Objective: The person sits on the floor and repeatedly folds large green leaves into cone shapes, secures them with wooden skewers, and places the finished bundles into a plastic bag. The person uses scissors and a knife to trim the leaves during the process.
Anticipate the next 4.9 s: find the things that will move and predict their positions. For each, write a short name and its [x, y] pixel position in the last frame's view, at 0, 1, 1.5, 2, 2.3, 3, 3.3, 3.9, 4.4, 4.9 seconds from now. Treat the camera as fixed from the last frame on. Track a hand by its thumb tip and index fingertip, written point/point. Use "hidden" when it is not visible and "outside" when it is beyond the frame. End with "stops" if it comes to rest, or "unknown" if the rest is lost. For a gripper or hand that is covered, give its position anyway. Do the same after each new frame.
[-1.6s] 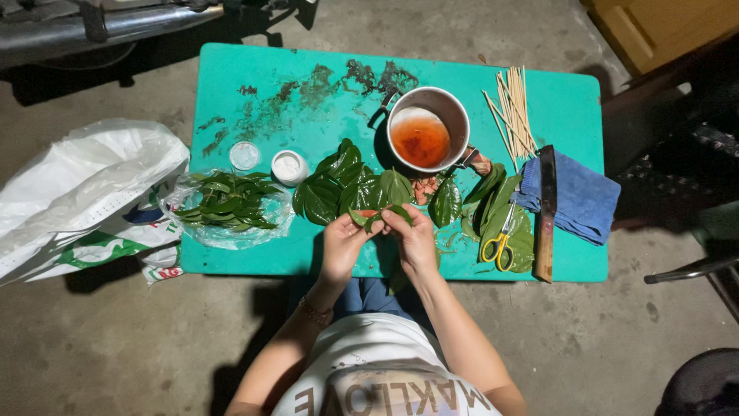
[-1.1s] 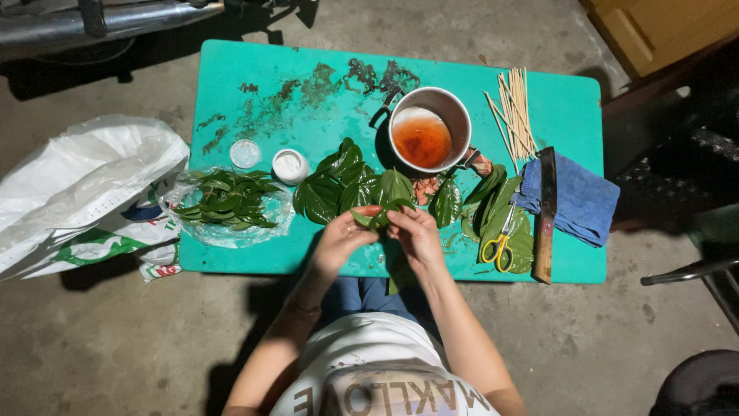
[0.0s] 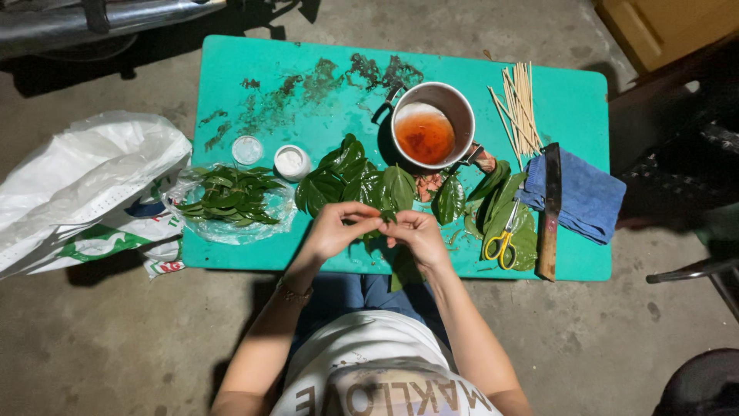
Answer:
large knife with wooden handle: [551, 211] [551, 211] [551, 211] [551, 211] [548, 210] [358, 265] [353, 263] [358, 251] [364, 250] [351, 249]
green betel leaf: [385, 218] [374, 220] [315, 225] [289, 224] [275, 224] [275, 232] [276, 233] [277, 231] stops
green betel leaf: hidden hidden hidden hidden hidden hidden hidden hidden [314, 192] [384, 193]
left hand: [375, 224]/[376, 215] [362, 220]/[369, 214] [317, 230]/[320, 226] [295, 230]/[293, 226] [280, 231]/[278, 227] [275, 241]/[258, 240] [275, 242]/[262, 242] [281, 246]/[277, 254] [342, 214]/[325, 201] [370, 217]/[371, 199]
right hand: [385, 227]/[385, 225] [381, 221]/[386, 217] [494, 252]/[506, 256] [498, 253]/[508, 256] [539, 254]/[561, 248] [407, 301]/[397, 272] [392, 288]/[378, 262] [393, 277]/[378, 252] [395, 266]/[392, 240] [398, 206]/[401, 205]

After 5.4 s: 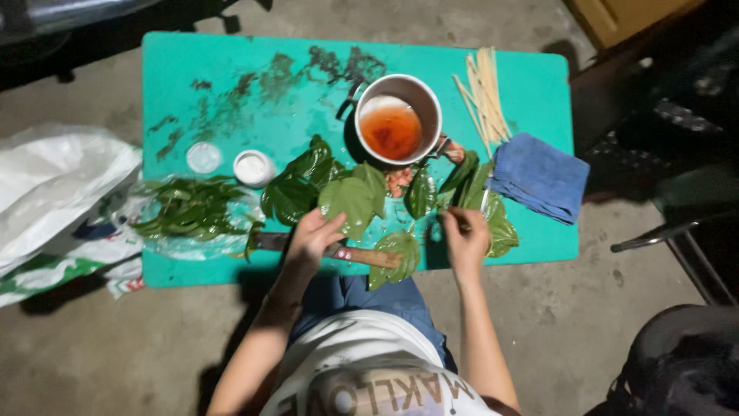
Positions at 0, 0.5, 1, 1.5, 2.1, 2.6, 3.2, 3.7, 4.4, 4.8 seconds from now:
yellow-handled scissors: [482, 208] [504, 220] [294, 197] [259, 198] [305, 236] [305, 254] [459, 222] [475, 227] [475, 236] [475, 236]
green betel leaf: [349, 203] [336, 204] [233, 241] [215, 247] [234, 233] [262, 233] [299, 220] [351, 224] [356, 218] [349, 218]
left hand: [340, 218]/[346, 207] [330, 217]/[336, 205] [232, 257]/[238, 245] [215, 264]/[219, 249] [230, 255]/[234, 236] [256, 253]/[265, 234] [289, 241]/[294, 216] [337, 244]/[345, 219] [340, 244]/[349, 215] [339, 236]/[346, 226]
right hand: [447, 216]/[451, 214] [501, 233]/[500, 233] [309, 204]/[318, 193] [269, 205]/[280, 191] [330, 244]/[329, 239] [331, 263]/[331, 246] [459, 236]/[465, 230] [482, 240]/[487, 235] [369, 233]/[373, 221] [359, 234]/[364, 223]

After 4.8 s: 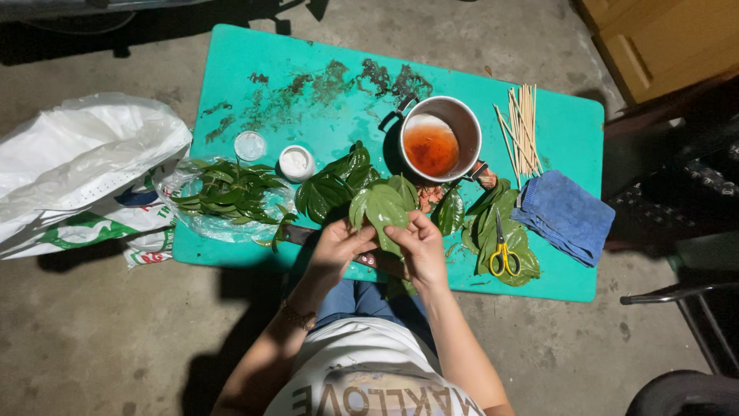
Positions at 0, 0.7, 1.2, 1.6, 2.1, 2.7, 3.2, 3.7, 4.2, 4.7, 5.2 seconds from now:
green betel leaf: [382, 213] [363, 205] [364, 206] [368, 208] [377, 213] [373, 213] [376, 216] [378, 216] [378, 215] stops
left hand: [370, 229]/[377, 221] [361, 221]/[363, 216] [362, 224]/[360, 215] [364, 228]/[363, 218] [374, 235]/[371, 216] [367, 227]/[365, 214] [372, 232]/[369, 226] [373, 241]/[378, 228] [376, 244]/[381, 224] [371, 226]/[371, 212] [370, 240]/[374, 218]
right hand: [390, 230]/[397, 219] [373, 236]/[372, 217] [382, 234]/[380, 220] [377, 235]/[383, 229] [384, 222]/[384, 215] [389, 254]/[385, 235] [381, 239]/[389, 233] [386, 235]/[394, 224] [395, 225]/[399, 217] [392, 227]/[394, 220] [389, 226]/[395, 226]

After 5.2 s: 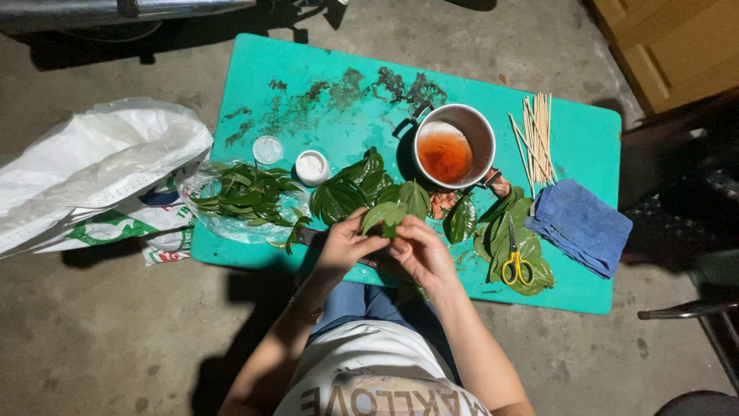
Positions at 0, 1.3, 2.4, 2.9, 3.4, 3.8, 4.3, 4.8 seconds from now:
green betel leaf: [385, 217] [385, 216] [371, 227] [341, 236] [292, 232] [295, 227] stops
left hand: [382, 242]/[386, 221] [379, 223]/[380, 218] [366, 235]/[365, 224] [335, 230]/[334, 224] [275, 241]/[274, 238] [294, 235]/[291, 227] stops
right hand: [401, 229]/[407, 230] [390, 236]/[392, 223] [379, 232]/[380, 228] [351, 234]/[348, 232] [377, 271]/[376, 259] [381, 275]/[384, 262] stops

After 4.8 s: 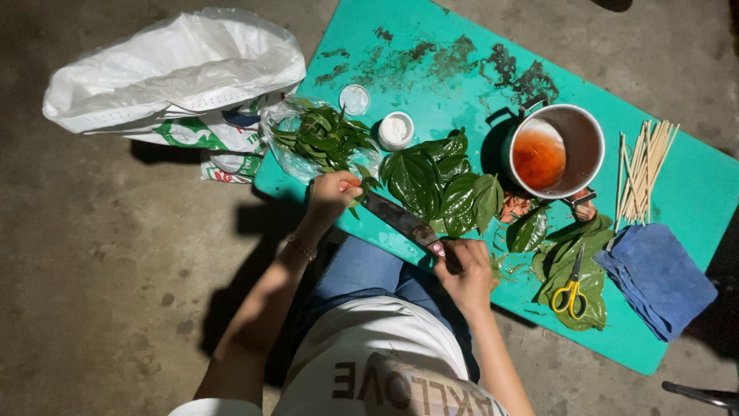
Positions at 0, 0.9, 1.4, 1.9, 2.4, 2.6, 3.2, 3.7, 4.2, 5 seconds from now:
green betel leaf: hidden hidden hidden hidden hidden [498, 196] [499, 192] [501, 200] [415, 172] [403, 166]
left hand: [359, 190]/[357, 182] [358, 186]/[357, 181] [364, 188]/[357, 179] [409, 182]/[400, 175] [436, 188]/[418, 174] [441, 191]/[423, 185] [485, 205]/[478, 199] [490, 196]/[491, 173] [404, 189]/[409, 180] [396, 191]/[402, 181]
right hand: [441, 258]/[446, 244] [431, 259]/[435, 244] [434, 260]/[437, 242] [433, 262]/[444, 242] [469, 251]/[476, 242] [494, 222]/[503, 216] [472, 222]/[492, 200] [500, 216]/[509, 197] [447, 191]/[452, 184] [575, 245]/[579, 243]

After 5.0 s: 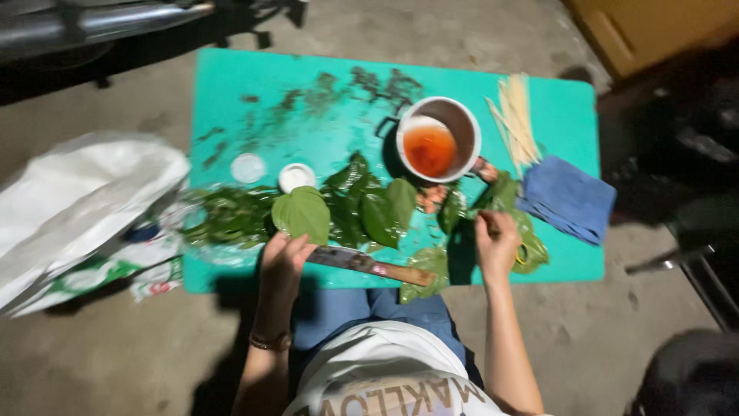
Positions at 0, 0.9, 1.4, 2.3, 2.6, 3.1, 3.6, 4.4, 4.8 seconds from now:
yellow-handled scissors: [520, 248] [378, 227] [295, 200] [333, 251] [337, 254] [430, 225] [509, 248] stops
green betel leaf: [301, 216] [235, 222] [214, 245] [277, 226] [287, 223] [311, 213] [394, 228] [374, 215] [378, 208]
left hand: [306, 241]/[306, 230] [243, 242]/[240, 233] [236, 268]/[233, 259] [280, 249]/[284, 230] [289, 246]/[292, 229] [306, 237]/[307, 215] [385, 250]/[393, 232] [365, 235]/[365, 219] [379, 232]/[383, 207]
right hand: [478, 216]/[479, 213] [391, 236]/[394, 228] [301, 208]/[315, 197] [349, 261]/[350, 245] [351, 266]/[356, 252] [431, 238]/[438, 230] [507, 259]/[516, 264] [430, 204]/[423, 203] [398, 233]/[401, 217]

